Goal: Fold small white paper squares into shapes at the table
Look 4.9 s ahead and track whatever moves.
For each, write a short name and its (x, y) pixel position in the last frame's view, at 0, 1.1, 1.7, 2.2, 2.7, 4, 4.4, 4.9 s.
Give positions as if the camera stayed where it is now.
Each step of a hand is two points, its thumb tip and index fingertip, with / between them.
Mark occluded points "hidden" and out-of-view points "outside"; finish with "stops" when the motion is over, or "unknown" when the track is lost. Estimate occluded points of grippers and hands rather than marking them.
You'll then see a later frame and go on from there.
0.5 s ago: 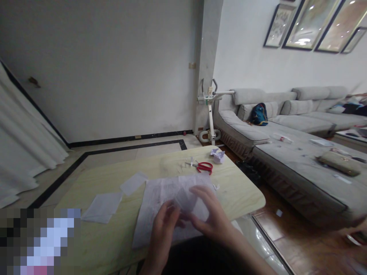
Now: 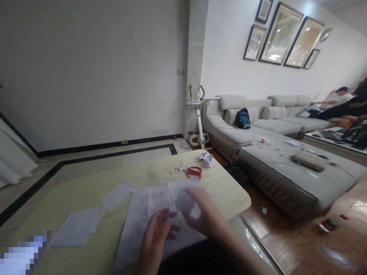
folded white paper boat: (185, 202) (206, 165) stops
small white paper square: (117, 196) (117, 196) (117, 196) (119, 192) (118, 189) (170, 229) (169, 231) (173, 232)
left hand: (170, 218)/(169, 211) (166, 217)/(167, 214) (127, 207)/(130, 206) (116, 198)/(114, 189) (111, 188)/(109, 190) (160, 221)/(160, 229) (157, 221)/(158, 225) (160, 223)/(160, 234)
right hand: (189, 212)/(183, 190) (212, 169)/(203, 161) (209, 169)/(204, 158) (203, 176)/(199, 165) (198, 186)/(194, 175) (178, 211)/(186, 223) (178, 214)/(184, 225) (180, 212)/(188, 223)

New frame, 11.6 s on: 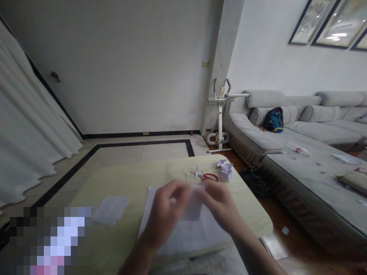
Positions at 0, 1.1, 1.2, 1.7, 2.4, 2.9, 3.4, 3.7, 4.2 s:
small white paper square: (192, 204) (180, 161) stops
left hand: (191, 187)/(192, 194) (178, 155)/(176, 158) (178, 155)/(177, 158) (179, 155)/(177, 160) (177, 154)/(176, 157) (177, 155)/(177, 158) stops
right hand: (195, 187)/(197, 196) (180, 153)/(182, 156) stops

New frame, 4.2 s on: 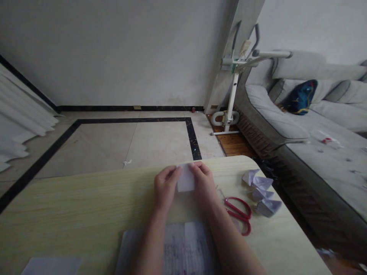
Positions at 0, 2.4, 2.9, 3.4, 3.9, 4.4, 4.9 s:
small white paper square: (186, 178) outside outside outside (193, 182) (190, 175) (191, 174)
right hand: (191, 165)/(192, 170) outside outside outside (204, 173)/(198, 181) (199, 167)/(197, 181) (200, 167)/(196, 177)

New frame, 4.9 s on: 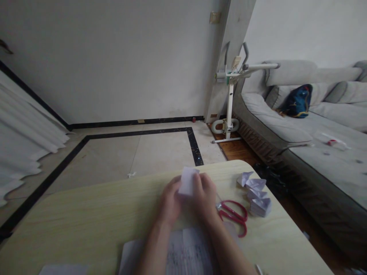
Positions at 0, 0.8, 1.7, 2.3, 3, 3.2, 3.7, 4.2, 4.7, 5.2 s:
small white paper square: (188, 182) (181, 182) (183, 179) (177, 181) (176, 182) (176, 182) (185, 187) (186, 191) (178, 183) (177, 186)
left hand: (183, 181)/(187, 176) (180, 178)/(180, 179) (175, 177)/(182, 177) (177, 179)/(177, 187) (176, 178)/(177, 183) (176, 178)/(177, 183) (184, 183)/(185, 188) (185, 183)/(185, 185) (175, 177)/(176, 178) (174, 177)/(174, 177)
right hand: (196, 175)/(193, 185) (188, 181)/(186, 186) (189, 178)/(189, 190) (185, 183)/(188, 195) (184, 184)/(187, 197) (185, 184)/(188, 196) (193, 180)/(191, 189) (195, 180)/(197, 192) (213, 171)/(208, 180) (209, 176)/(206, 183)

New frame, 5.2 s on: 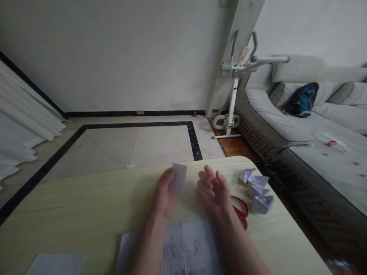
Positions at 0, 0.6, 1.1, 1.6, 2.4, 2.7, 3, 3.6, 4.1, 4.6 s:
small white paper square: (178, 180) (185, 182) (186, 180) (185, 181) (182, 181) (183, 182) (182, 179) (187, 176) (193, 176) (184, 172)
left hand: (176, 171)/(175, 171) (179, 173)/(179, 174) (182, 178)/(182, 173) (182, 178)/(182, 172) (180, 178)/(181, 171) (180, 178)/(181, 173) (179, 176)/(181, 171) (188, 175)/(188, 172) (194, 179)/(195, 176) (185, 173)/(184, 170)
right hand: (214, 170)/(209, 178) (193, 179)/(196, 183) (194, 175)/(198, 179) (191, 178)/(197, 183) (188, 177)/(193, 181) (189, 177)/(194, 181) (190, 179)/(189, 175) (190, 185)/(186, 168) (197, 174)/(191, 173) (195, 173)/(196, 174)

